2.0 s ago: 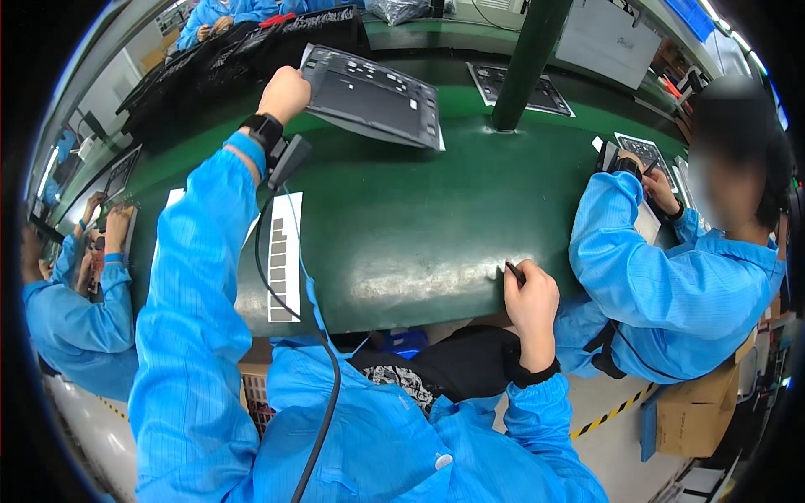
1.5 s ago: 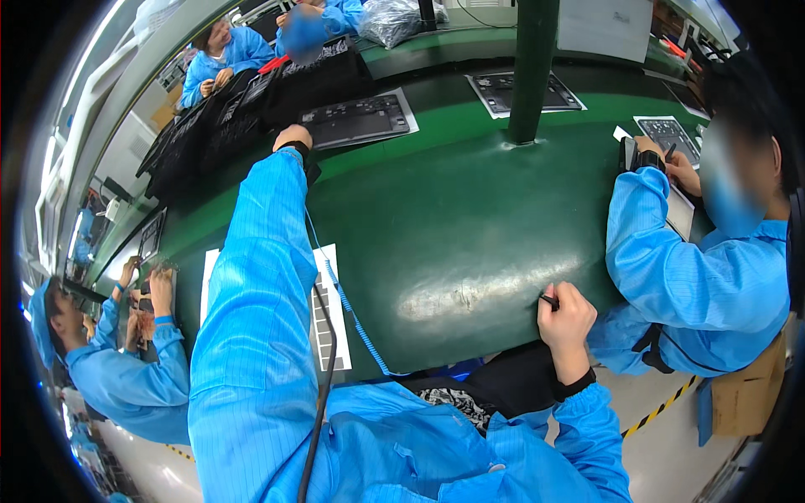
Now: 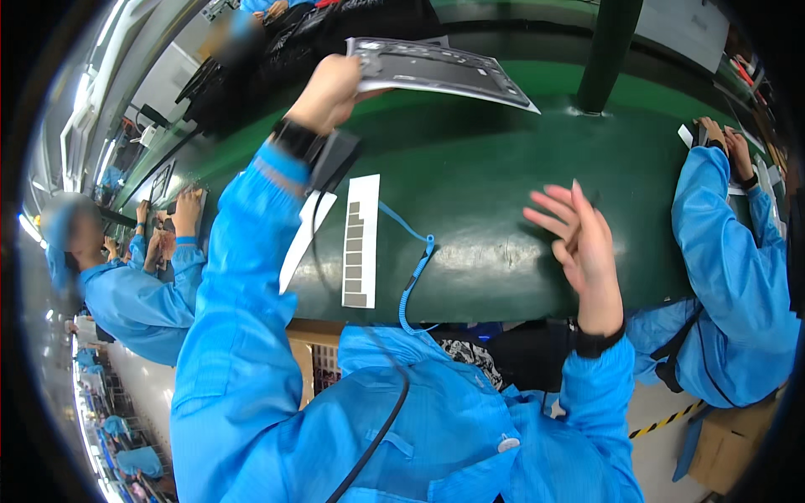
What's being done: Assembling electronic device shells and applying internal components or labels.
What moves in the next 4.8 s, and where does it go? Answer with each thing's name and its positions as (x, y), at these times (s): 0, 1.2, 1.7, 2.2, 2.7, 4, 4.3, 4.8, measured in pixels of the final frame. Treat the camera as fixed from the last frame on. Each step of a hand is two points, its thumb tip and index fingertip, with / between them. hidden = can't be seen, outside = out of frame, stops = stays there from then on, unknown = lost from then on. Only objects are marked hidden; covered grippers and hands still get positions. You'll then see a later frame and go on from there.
gray tablet shell on white liner: (438, 72) (506, 237) stops
black tweezers: (594, 201) (543, 299) (415, 239) (421, 240) (438, 238) (484, 214) stops
white backing strip with gray stickers: (361, 241) (371, 263) (391, 283) (394, 282) (392, 283) (381, 259) stops
left hand: (358, 68)/(370, 65) (376, 315)/(376, 278) (397, 321)/(405, 281) (401, 323)/(409, 282) (398, 320)/(407, 279) (438, 217)/(426, 217) stops
right hand: (574, 183)/(549, 191) (580, 277)/(537, 289) (399, 237)/(401, 240) (406, 238)/(406, 241) (426, 230)/(422, 223) (473, 211)/(473, 209) (470, 209)/(471, 207) (466, 207)/(468, 207)

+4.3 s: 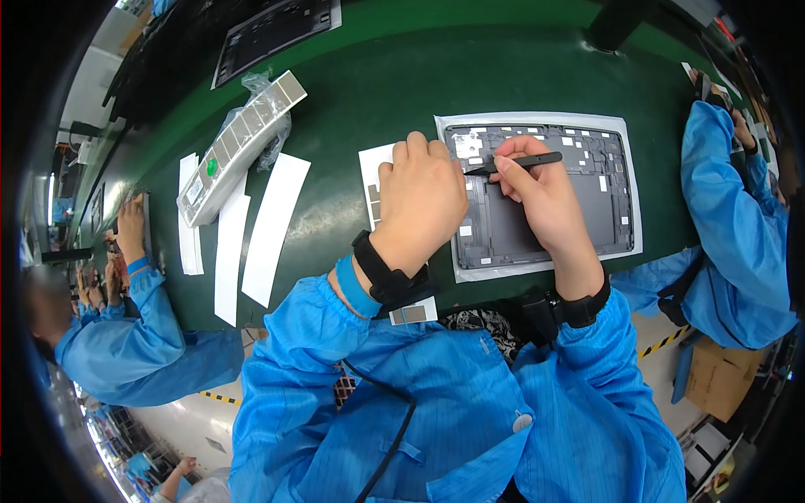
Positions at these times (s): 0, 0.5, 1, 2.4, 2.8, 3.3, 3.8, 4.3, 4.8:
black tweezers: (516, 163) (511, 162) (556, 184) (445, 204) (465, 197) (525, 224) (523, 236) stops
white backing strip with gray stickers: (392, 233) (392, 233) (392, 233) hidden (406, 247) (382, 205) stops
right hand: (498, 160)/(496, 157) (491, 157)/(492, 157) (547, 166)/(546, 179) (430, 197)/(428, 198) (453, 187)/(443, 181) (518, 212)/(505, 208) (512, 225)/(504, 219) stops

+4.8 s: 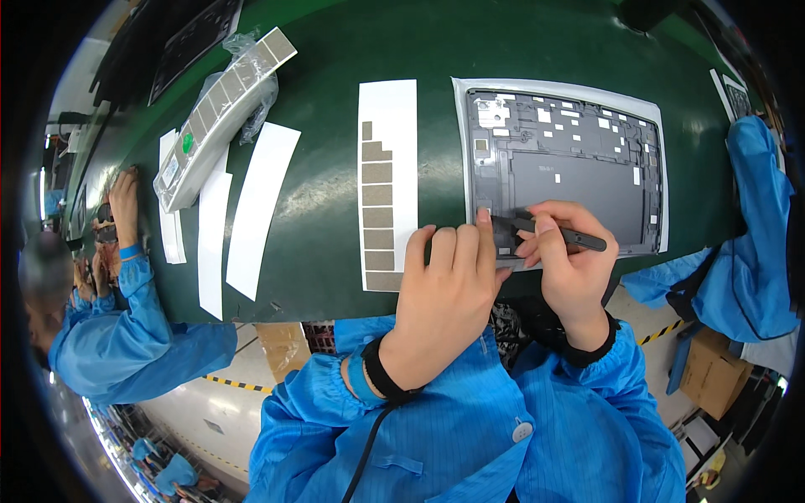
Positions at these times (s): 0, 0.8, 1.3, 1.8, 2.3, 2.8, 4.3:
black tweezers: (551, 231) (613, 201) (469, 180) (472, 176) (472, 183) (673, 210) (687, 216)
white backing strip with gray stickers: (389, 185) (389, 185) (428, 243) (430, 242) (431, 240) (377, 196) (377, 196)
left hand: (494, 274)/(482, 217) (425, 246)/(424, 181) (432, 277)/(442, 230) unknown
right hand: (539, 217)/(529, 209) (624, 184)/(606, 193) (452, 177)/(447, 182) (465, 164)/(454, 171) (460, 172)/(446, 159) (680, 197)/(680, 185) (681, 211)/(675, 207)

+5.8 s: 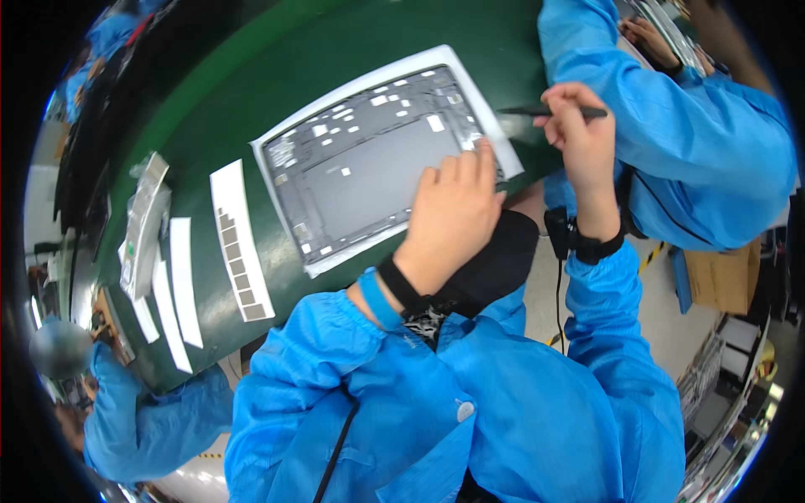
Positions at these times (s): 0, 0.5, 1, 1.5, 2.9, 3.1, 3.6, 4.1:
gray tablet shell on white liner: (381, 161) (381, 161) (376, 155) (263, 22) (122, 151) stops
gray tablet shell on white liner: hidden outside outside outside outside outside outside (228, 44)
black tweezers: (553, 112) (546, 112) (499, 113) (517, 121) (504, 117) (496, 111) (482, 110) hidden
left hand: (497, 198)/(483, 148) (472, 200)/(456, 162) (296, 195)/(288, 206) (172, 63)/(182, 57) outside outside (243, 21)/(248, 19) (156, 112)/(169, 97)
right hand: (554, 94)/(546, 94) (533, 94)/(524, 85) (489, 126)/(489, 104) (506, 127)/(503, 112) (501, 130)/(497, 114) (502, 127)/(497, 112) (485, 122)/(477, 107) (379, 13)/(383, 20)

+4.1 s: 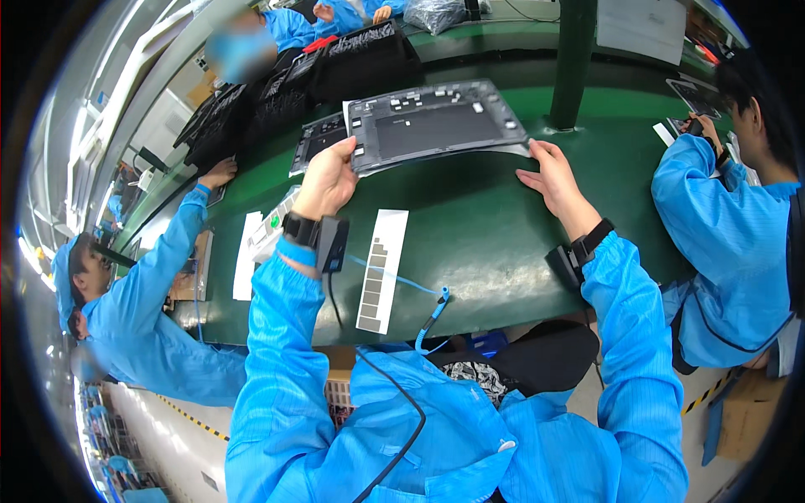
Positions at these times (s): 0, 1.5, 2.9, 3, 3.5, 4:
gray tablet shell on white liner: (434, 123) (524, 251) stops
black tweezers: hidden (638, 289) (457, 250) (454, 251) (469, 251) (505, 225)
white backing strip with gray stickers: (382, 270) (380, 270) (427, 280) (427, 280) (429, 283) (425, 276)
left hand: (351, 137)/(365, 132) (372, 315)/(382, 279) (436, 326)/(440, 293) (436, 326)/(440, 293) (433, 325)/(439, 290) (447, 224)/(439, 227)
right hand: (532, 141)/(531, 145) (647, 283)/(635, 269) (446, 244)/(444, 249) (448, 242)/(446, 245) (458, 242)/(456, 234) (503, 217)/(496, 221)

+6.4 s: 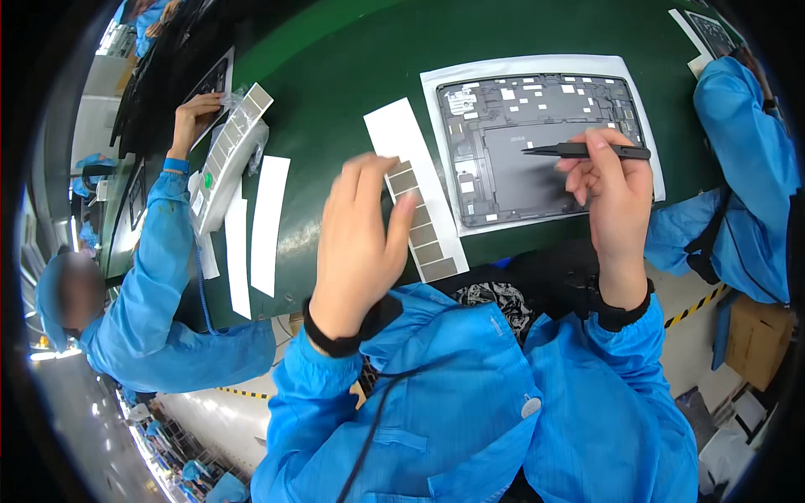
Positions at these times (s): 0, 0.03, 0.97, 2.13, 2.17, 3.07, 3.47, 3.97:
black tweezers: (587, 151) (582, 153) (475, 164) (531, 175) (530, 179) (526, 192) (525, 194) (584, 186)
white backing strip with gray stickers: (416, 191) (416, 191) (426, 210) (394, 190) (396, 191) (393, 185) stops
left hand: (408, 190)/(389, 155) (405, 205)/(385, 163) (426, 249)/(429, 209) (398, 228)/(398, 184) (391, 222)/(389, 178) (447, 253)/(439, 206) (484, 239)/(464, 190) (437, 258)/(418, 192)
right hand: (582, 133)/(566, 138) (574, 135)/(557, 141) (463, 149)/(459, 163) (515, 161)/(505, 148) (521, 165)/(511, 153) (513, 185)/(504, 179) (513, 186)/(505, 178) (598, 170)/(576, 170)

